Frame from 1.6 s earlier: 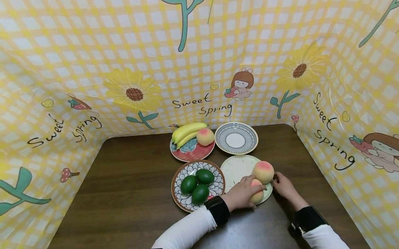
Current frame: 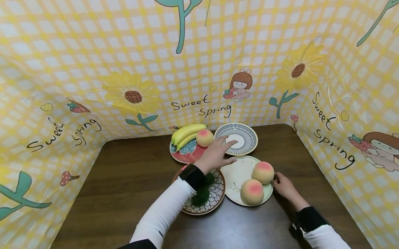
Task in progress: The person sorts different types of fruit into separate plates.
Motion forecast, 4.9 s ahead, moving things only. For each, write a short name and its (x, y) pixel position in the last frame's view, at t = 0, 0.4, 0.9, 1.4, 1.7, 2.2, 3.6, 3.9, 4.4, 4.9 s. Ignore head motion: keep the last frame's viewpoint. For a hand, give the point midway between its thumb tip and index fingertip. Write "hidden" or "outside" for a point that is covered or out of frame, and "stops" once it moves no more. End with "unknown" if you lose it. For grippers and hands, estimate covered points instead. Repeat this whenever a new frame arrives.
yellow-pink peach: (205, 138) (205, 138) (205, 138) (206, 138) (206, 138) (205, 138) (204, 142) (201, 143) (197, 144) (197, 144)
left hand: (230, 150) (221, 142) (213, 137) (211, 134) (208, 131) (206, 132) (202, 139) (200, 142) (197, 141) (195, 141)

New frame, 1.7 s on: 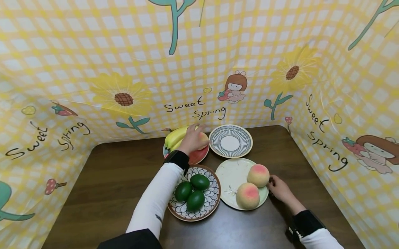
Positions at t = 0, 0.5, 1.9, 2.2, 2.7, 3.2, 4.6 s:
yellow-pink peach: (201, 140) (200, 140) (198, 145) (195, 145) (192, 147) (192, 147) (207, 140)
left hand: (202, 134) (201, 134) (196, 141) (195, 144) (191, 144) (190, 143) (207, 138)

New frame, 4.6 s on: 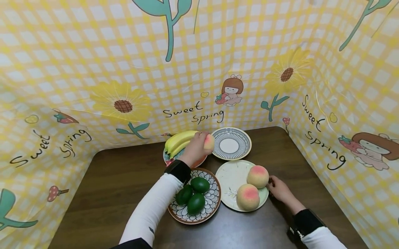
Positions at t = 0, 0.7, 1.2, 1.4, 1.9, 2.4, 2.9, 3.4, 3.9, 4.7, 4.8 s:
yellow-pink peach: (206, 143) (228, 163) (234, 173) (234, 175) (235, 177) (233, 178) (232, 179) stops
left hand: (205, 141) (227, 161) (232, 171) (232, 174) (233, 176) (232, 176) (232, 177) (230, 176) (194, 163) (164, 165) (164, 165)
right hand: (260, 181) (260, 181) (260, 181) (259, 181) (260, 181) (260, 181) (260, 181) (259, 181) (267, 175) (247, 147) (243, 148)

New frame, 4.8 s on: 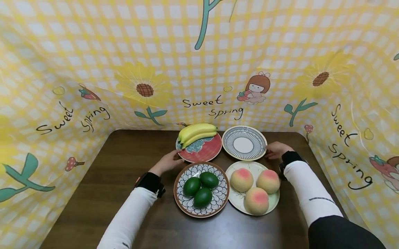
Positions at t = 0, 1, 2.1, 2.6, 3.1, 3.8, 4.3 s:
yellow banana: (197, 129) (197, 129) (198, 130) (198, 131) (197, 130) (199, 123) (214, 123)
left hand: (176, 155) (176, 146) (190, 130) (187, 132) (187, 131) (189, 125) (205, 124)

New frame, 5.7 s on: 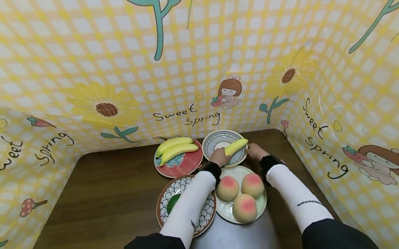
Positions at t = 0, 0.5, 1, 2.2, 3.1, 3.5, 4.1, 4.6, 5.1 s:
yellow banana: (178, 150) (178, 150) (178, 150) (178, 150) (178, 150) (179, 153) (180, 153) (181, 152) (184, 144)
left hand: (222, 155) (224, 156) (223, 156) (197, 141) (166, 151) (169, 154) (170, 155) (170, 154) (174, 146)

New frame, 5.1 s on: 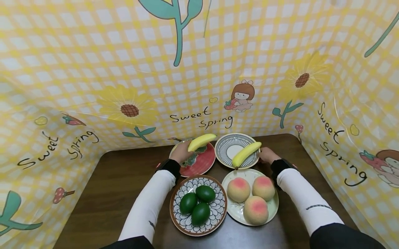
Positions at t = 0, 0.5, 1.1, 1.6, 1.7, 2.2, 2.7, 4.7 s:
yellow banana: (198, 142) (207, 135) (229, 140) (234, 142) (234, 142) (237, 147) stops
left hand: (188, 147) (198, 141) (218, 145) (224, 148) (224, 149) stops

